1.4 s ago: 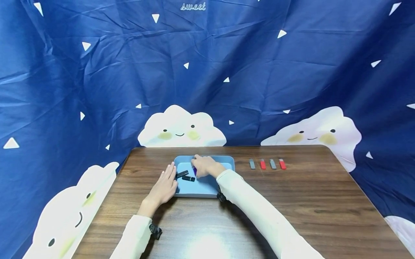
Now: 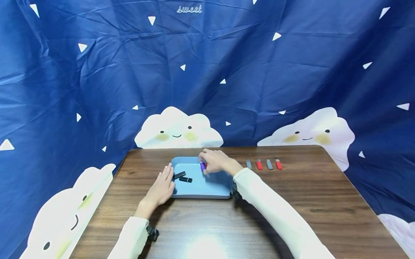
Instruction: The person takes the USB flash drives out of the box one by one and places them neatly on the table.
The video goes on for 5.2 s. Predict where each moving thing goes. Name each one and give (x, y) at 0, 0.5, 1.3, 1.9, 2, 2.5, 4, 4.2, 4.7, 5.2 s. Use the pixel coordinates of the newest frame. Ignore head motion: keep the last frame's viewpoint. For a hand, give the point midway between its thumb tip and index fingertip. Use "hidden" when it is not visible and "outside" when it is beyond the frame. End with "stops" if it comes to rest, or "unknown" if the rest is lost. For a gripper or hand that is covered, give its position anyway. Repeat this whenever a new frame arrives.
purple USB flash drive: (203, 166) (212, 163) (226, 161) (238, 158) (238, 159) (254, 159) (282, 160) (284, 161) (286, 163) (288, 165)
right hand: (206, 166) (215, 163) (229, 161) (241, 159) (244, 160) (259, 159) (286, 160) (288, 161) (291, 164) (294, 165)

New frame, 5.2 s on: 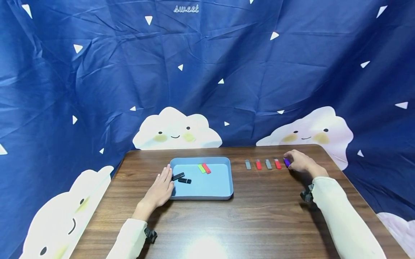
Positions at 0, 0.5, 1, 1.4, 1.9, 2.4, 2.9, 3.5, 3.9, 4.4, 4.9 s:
right hand: (292, 162) (292, 162) (293, 160) (286, 157) (265, 154) (243, 154) (225, 155) (213, 157) (210, 159) (208, 164) (210, 168)

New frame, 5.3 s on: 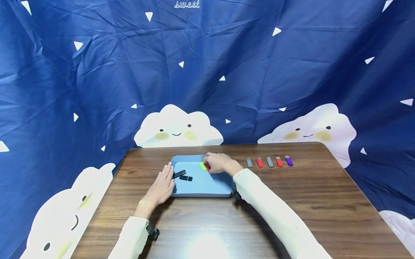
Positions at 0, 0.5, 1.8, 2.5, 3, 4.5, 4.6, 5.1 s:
red USB flash drive: (207, 166) (209, 167) (226, 160) (251, 163) (256, 170) (253, 181) stops
right hand: (211, 168) (212, 169) (229, 161) (254, 163) (259, 169) (257, 181) (257, 181) (255, 176)

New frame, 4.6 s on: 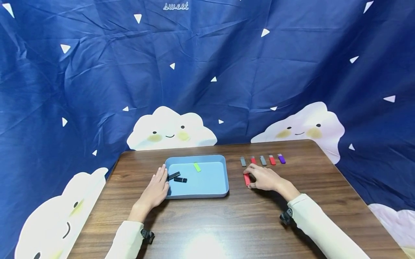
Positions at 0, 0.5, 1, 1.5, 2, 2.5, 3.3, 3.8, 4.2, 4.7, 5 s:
black USB flash drive: (174, 176) (174, 176) (174, 176) (174, 176) (174, 176) (174, 176) (174, 176) (173, 176) (180, 175) (186, 177) (186, 175)
right hand: (251, 180) (248, 175) (234, 170) (215, 169) (202, 166) (192, 165) (182, 168) (183, 174) (188, 171) (190, 170) (190, 176)

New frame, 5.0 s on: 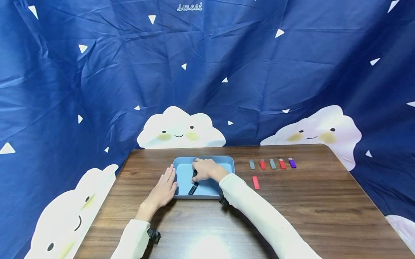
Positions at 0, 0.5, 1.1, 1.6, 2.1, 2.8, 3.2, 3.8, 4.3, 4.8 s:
black USB flash drive: (195, 176) (195, 175) (199, 171) (207, 172) (215, 172) (231, 171) (240, 171) (255, 172) (263, 174) (266, 177)
right hand: (198, 176) (198, 176) (201, 172) (209, 172) (217, 172) (233, 171) (242, 171) (258, 172) (265, 173) (268, 177)

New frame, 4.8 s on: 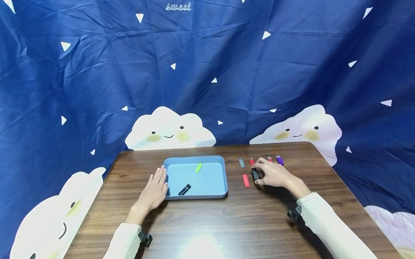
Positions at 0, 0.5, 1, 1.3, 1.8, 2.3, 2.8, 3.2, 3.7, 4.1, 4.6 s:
right hand: (258, 175) (259, 179) (259, 180) (259, 180) (257, 176) (246, 168) (224, 166) (209, 169) (196, 170) (189, 174) (189, 180)

